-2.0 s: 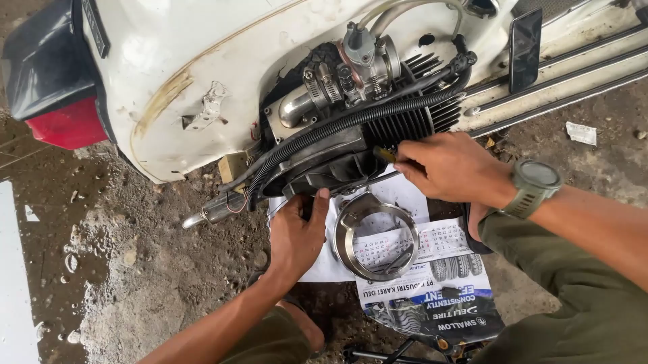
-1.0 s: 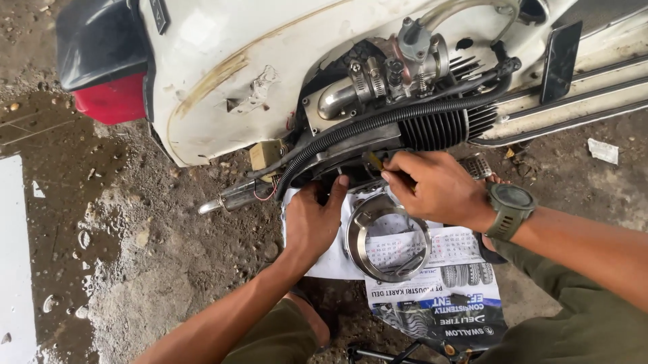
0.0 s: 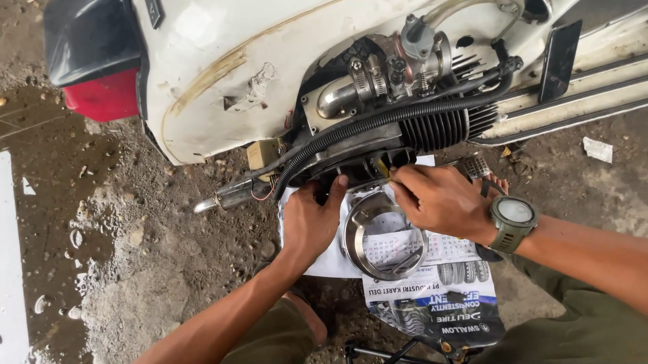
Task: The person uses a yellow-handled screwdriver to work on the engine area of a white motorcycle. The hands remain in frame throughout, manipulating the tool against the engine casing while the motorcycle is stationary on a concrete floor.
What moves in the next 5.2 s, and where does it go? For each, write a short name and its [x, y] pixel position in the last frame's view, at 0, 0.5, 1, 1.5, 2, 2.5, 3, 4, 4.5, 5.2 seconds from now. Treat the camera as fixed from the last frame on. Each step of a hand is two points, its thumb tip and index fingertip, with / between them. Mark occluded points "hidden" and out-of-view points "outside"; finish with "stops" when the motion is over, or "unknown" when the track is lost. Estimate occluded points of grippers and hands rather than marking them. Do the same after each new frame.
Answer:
yellow-handled brush tool: [387, 173] [384, 165] [376, 167] [378, 159] [373, 161] [385, 188] [421, 144] [414, 147] [409, 167] [384, 171]
right hand: [396, 186]/[398, 190] [399, 175]/[396, 171] [400, 176]/[391, 177] [402, 165]/[398, 170] [394, 166]/[397, 172] [404, 192]/[408, 197] [438, 147]/[429, 140] [427, 151]/[426, 153] [426, 167]/[424, 167] [396, 172]/[405, 174]

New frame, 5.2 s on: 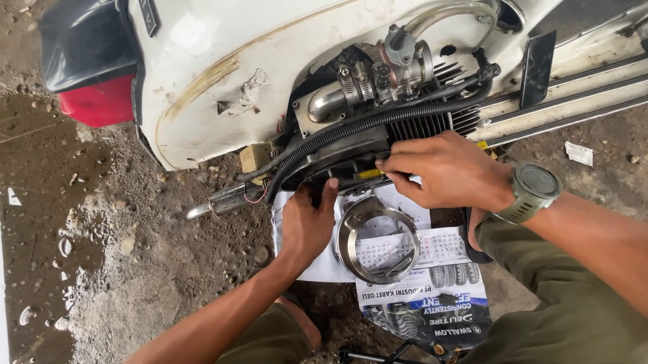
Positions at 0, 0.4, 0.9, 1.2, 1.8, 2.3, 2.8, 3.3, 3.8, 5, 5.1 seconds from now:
yellow-handled brush tool: [375, 173] [369, 161] [368, 167] [411, 163] [380, 160] [372, 162] [374, 161] [364, 161] [344, 169] [439, 144] [442, 144]
left hand: [333, 180]/[328, 206] [333, 180]/[327, 207] [340, 183]/[328, 207] [349, 179]/[338, 204] [346, 187]/[344, 196] [341, 186]/[343, 189] [342, 187]/[345, 192] [343, 189]/[346, 196] [342, 189]/[342, 197] [313, 191]/[319, 216] [313, 192]/[318, 210]
right hand: [386, 173]/[395, 175] [383, 168]/[385, 172] [383, 173]/[383, 179] [416, 171]/[417, 166] [388, 169]/[391, 168] [379, 164]/[379, 156] [384, 160]/[392, 159] [376, 167]/[387, 172] [362, 173]/[372, 178] [453, 151]/[460, 148] [459, 151]/[464, 147]

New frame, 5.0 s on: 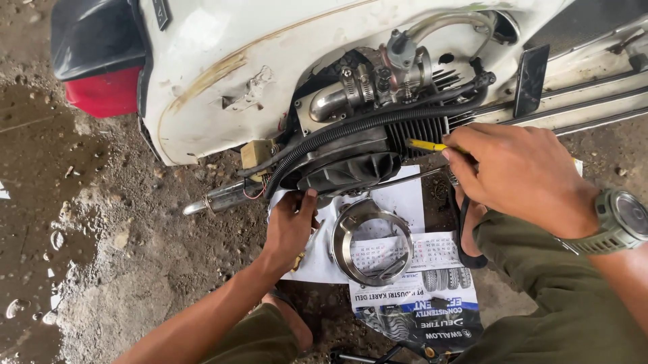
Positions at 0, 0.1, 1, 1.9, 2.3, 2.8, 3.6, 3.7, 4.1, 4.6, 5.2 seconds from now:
yellow-handled brush tool: [435, 147] [439, 146] [411, 148] [374, 157] [366, 160] [377, 152] [377, 151] [382, 151] [379, 160] [373, 162] [368, 159]
left hand: [312, 189]/[316, 214] [311, 191]/[316, 208] [327, 191]/[328, 210] [321, 186]/[329, 197] stops
right hand: [449, 153]/[456, 151] [454, 153]/[460, 150] [422, 156]/[424, 147] [387, 160]/[391, 162] [379, 164]/[379, 164] [391, 163]/[391, 165] [394, 161]/[393, 160] [398, 160]/[398, 160] [392, 164]/[395, 166] [390, 168]/[386, 167] [384, 163]/[389, 166]

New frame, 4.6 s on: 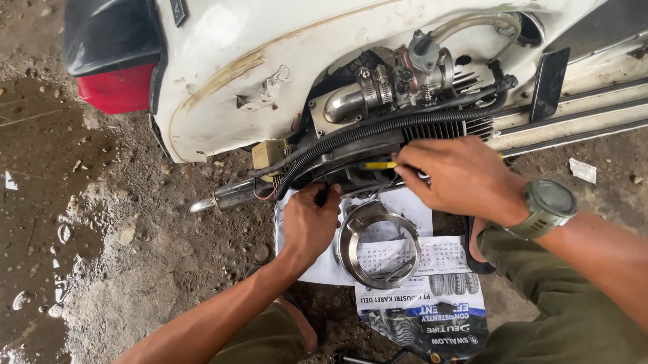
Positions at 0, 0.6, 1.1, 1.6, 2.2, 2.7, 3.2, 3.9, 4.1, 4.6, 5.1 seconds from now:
yellow-handled brush tool: [386, 165] [382, 163] [369, 166] [406, 156] [431, 159] [417, 157] [407, 157] [405, 153] [409, 173] [420, 155] [418, 151]
left hand: [336, 189]/[342, 201] [335, 189]/[339, 200] [336, 189]/[340, 201] [336, 188]/[344, 206] [355, 183]/[361, 194] [369, 187]/[374, 199] [344, 184]/[337, 203] [341, 185]/[347, 200] [341, 186]/[344, 202] [318, 191]/[320, 208] [336, 182]/[340, 192]
right hand: [404, 172]/[400, 171] [398, 167]/[404, 170] [393, 171]/[397, 177] [423, 167]/[421, 165] [442, 167]/[440, 157] [427, 163]/[426, 165] [418, 162]/[421, 167] [418, 157]/[413, 158] [424, 174]/[423, 176] [431, 162]/[433, 163] [429, 155]/[430, 158]

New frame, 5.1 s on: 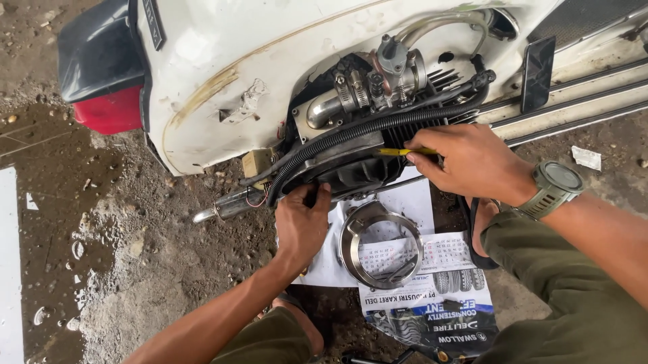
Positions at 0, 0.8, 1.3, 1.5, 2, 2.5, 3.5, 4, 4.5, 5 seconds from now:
yellow-handled brush tool: [403, 152] [388, 172] [390, 172] [393, 177] [388, 161] [388, 160] [407, 164] [403, 159] [381, 167] [378, 162]
left hand: [326, 186]/[331, 196] [329, 185]/[333, 196] [328, 184]/[332, 198] [328, 184]/[333, 199] [330, 185]/[333, 199] [329, 184]/[333, 198] [343, 185]/[345, 192] [347, 184]/[347, 191] [344, 184]/[344, 191] [348, 187]/[344, 192]
right hand: [413, 155]/[415, 157] [400, 176]/[396, 173] [406, 178]/[392, 170] [407, 180]/[404, 181] [401, 166]/[397, 166] [401, 168]/[403, 169] [420, 171]/[416, 174] [417, 161]/[418, 168] [394, 174]/[382, 170] [392, 168]/[387, 167]

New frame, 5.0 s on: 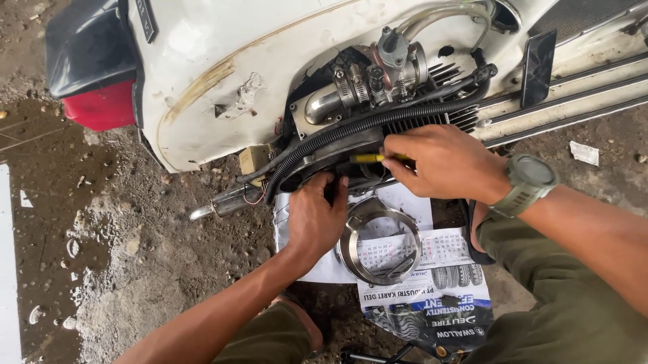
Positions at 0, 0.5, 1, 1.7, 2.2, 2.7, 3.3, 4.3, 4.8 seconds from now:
yellow-handled brush tool: [377, 158] [371, 160] [369, 157] [406, 157] [408, 159] [407, 165] [407, 165] [401, 169] [406, 167]
black finned flywheel fan: [338, 170] [338, 176] [337, 174] [343, 168] [349, 170] [354, 168] [349, 170] [343, 171] [343, 171]
left hand: [347, 183]/[342, 188] [317, 193]/[314, 212] [318, 187]/[319, 199] [361, 175]/[362, 182] [341, 190]/[334, 202] [346, 186]/[343, 193] [329, 188]/[326, 213] [322, 186]/[328, 201] [324, 186]/[331, 204]
right hand: [391, 164]/[386, 163] [387, 164]/[382, 165] [384, 161]/[384, 165] [418, 163]/[411, 162] [415, 168]/[419, 169] [412, 181]/[413, 180] [414, 181]/[412, 178] [406, 180]/[411, 176] [412, 178]/[415, 177]

